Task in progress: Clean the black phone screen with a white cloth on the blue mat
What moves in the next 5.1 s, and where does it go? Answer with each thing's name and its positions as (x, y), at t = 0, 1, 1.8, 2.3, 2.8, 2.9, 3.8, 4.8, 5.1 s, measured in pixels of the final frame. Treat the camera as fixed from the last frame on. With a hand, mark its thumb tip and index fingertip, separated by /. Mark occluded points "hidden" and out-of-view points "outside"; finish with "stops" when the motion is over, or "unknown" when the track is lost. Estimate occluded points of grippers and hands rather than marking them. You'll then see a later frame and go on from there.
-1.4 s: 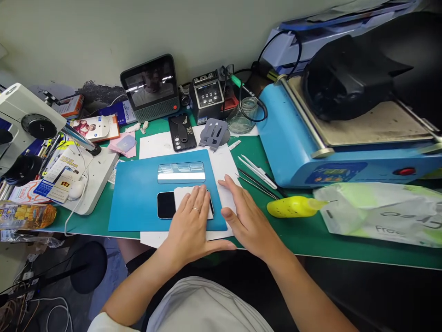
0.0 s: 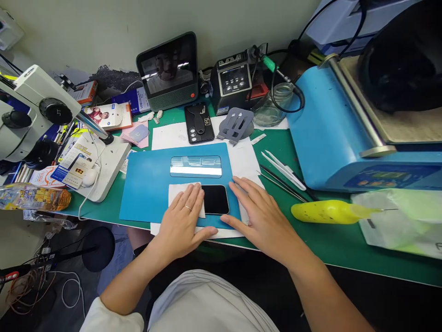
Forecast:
white cleaning cloth: (181, 196) (171, 201) (169, 207) (171, 200) (213, 191) (216, 194) (190, 191) (198, 202) (186, 205)
left hand: (218, 230)/(206, 190) (186, 222)/(179, 196) (181, 227)/(177, 199) (185, 222)/(184, 195) (248, 226)/(231, 190) (253, 236)/(234, 196) (221, 225)/(206, 185) (224, 248)/(214, 206) (204, 240)/(203, 210)
right hand: (221, 214)/(226, 179) (221, 215)/(226, 181) (222, 217)/(226, 182) (220, 216)/(224, 183) (235, 211)/(232, 180) (238, 209)/(234, 180) (239, 207)/(229, 179) (234, 209)/(230, 180) (234, 209)/(230, 180)

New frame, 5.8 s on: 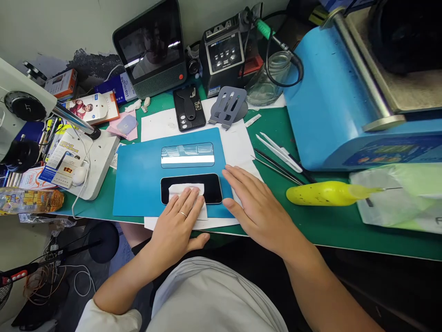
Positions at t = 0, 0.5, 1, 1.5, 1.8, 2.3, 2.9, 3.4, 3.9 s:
white cleaning cloth: (188, 197) (204, 187) (165, 188) (182, 190) (152, 191) (130, 183) stops
clear glass screen protector: (188, 155) (188, 155) (188, 155) (188, 155) (188, 155) (185, 155) (183, 176) (188, 186) (191, 188)
left hand: (207, 232)/(204, 197) (247, 249)/(220, 187) (196, 222)/(178, 182) (200, 208)/(202, 189) (156, 195)/(164, 192) (140, 174)/(136, 154) (168, 184)/(166, 169) (178, 204)/(172, 180) (175, 206)/(173, 175)
right hand: (222, 200)/(218, 170) (225, 197)/(214, 174) (223, 198)/(213, 175) (205, 169)/(207, 137) (196, 166)/(190, 136) (196, 165)/(186, 145) (194, 176)/(179, 178) (202, 203)/(196, 167) (204, 204)/(198, 171)

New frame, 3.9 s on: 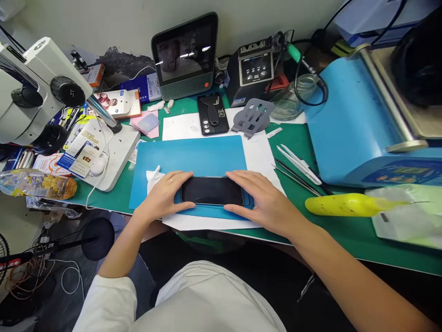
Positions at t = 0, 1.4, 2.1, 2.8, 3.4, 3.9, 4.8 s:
clear glass screen protector: (211, 189) (218, 197) (217, 195) stops
left hand: (195, 205)/(197, 174) (192, 206)/(195, 177) (192, 206)/(194, 173) (191, 204)/(191, 168) stops
right hand: (226, 205)/(223, 173) (230, 207)/(228, 172) (230, 206)/(228, 173) (230, 206)/(228, 173) (234, 205)/(229, 171) (233, 203)/(243, 160) (234, 204)/(236, 168)

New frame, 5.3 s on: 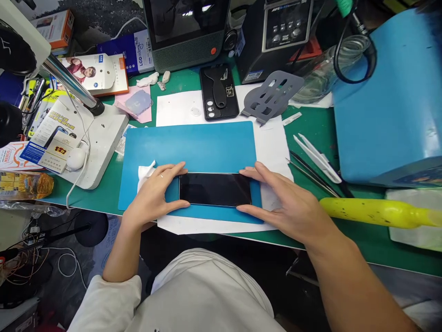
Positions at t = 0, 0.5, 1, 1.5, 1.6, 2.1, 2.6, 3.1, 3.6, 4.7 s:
left hand: (187, 202)/(189, 160) (188, 202)/(190, 161) (189, 204)/(191, 163) (190, 203)/(193, 166) (189, 203)/(194, 167) (188, 200)/(190, 165) (188, 199)/(190, 166) (189, 200)/(189, 166) (189, 201)/(191, 167) (190, 204)/(193, 170)
right hand: (238, 203)/(256, 161) (240, 202)/(256, 162) (239, 203)/(241, 169) (238, 205)/(237, 172) (238, 204)/(236, 172) (236, 203)/(236, 169) (237, 203)/(239, 164) (239, 203)/(246, 161) (238, 203)/(237, 169) (237, 208)/(238, 167)

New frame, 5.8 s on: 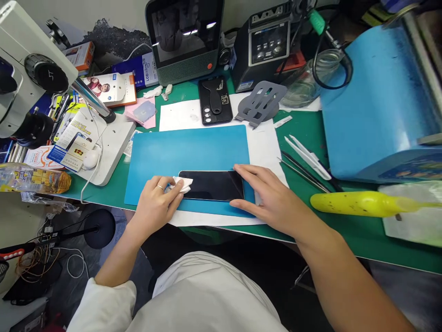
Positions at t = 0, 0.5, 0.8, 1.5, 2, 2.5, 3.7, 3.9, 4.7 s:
white cleaning cloth: (182, 184) (234, 190) (245, 189) (208, 190) (198, 191) (190, 185) (189, 176) (222, 173) (229, 169)
left hand: (180, 192)/(185, 183) (241, 209)/(231, 187) (243, 208)/(239, 187) (209, 203)/(208, 190) (197, 202)/(196, 192) (191, 198)/(189, 186) (186, 188)/(188, 175) (221, 191)/(217, 181) (229, 189)/(224, 188)
right hand: (231, 199)/(229, 163) (241, 201)/(238, 162) (261, 208)/(249, 169) (269, 211)/(248, 168) (258, 213)/(241, 172) (252, 212)/(236, 176) (254, 206)/(244, 168) (252, 208)/(244, 168) (253, 207)/(249, 164)

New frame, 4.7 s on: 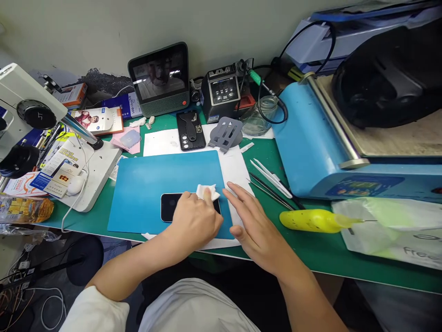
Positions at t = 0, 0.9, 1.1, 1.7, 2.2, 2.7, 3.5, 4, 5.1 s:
white cleaning cloth: (208, 193) (184, 212) (205, 214) (171, 219) (166, 211) (174, 197) (207, 216) (178, 221) (170, 213)
left hand: (210, 213)/(206, 211) (182, 228)/(185, 210) (205, 233)/(204, 215) (162, 233)/(171, 216) (161, 227)/(166, 209) (171, 211)/(174, 195) (197, 231)/(203, 211) (170, 235)/(179, 218) (162, 221)/(168, 208)
right hand: (229, 231)/(222, 189) (249, 235)/(237, 181) (251, 239)/(234, 184) (241, 239)/(231, 187) (215, 228)/(228, 187) (215, 229)/(227, 186) (229, 232)/(227, 187) (220, 232)/(221, 190) (219, 232)/(220, 191)

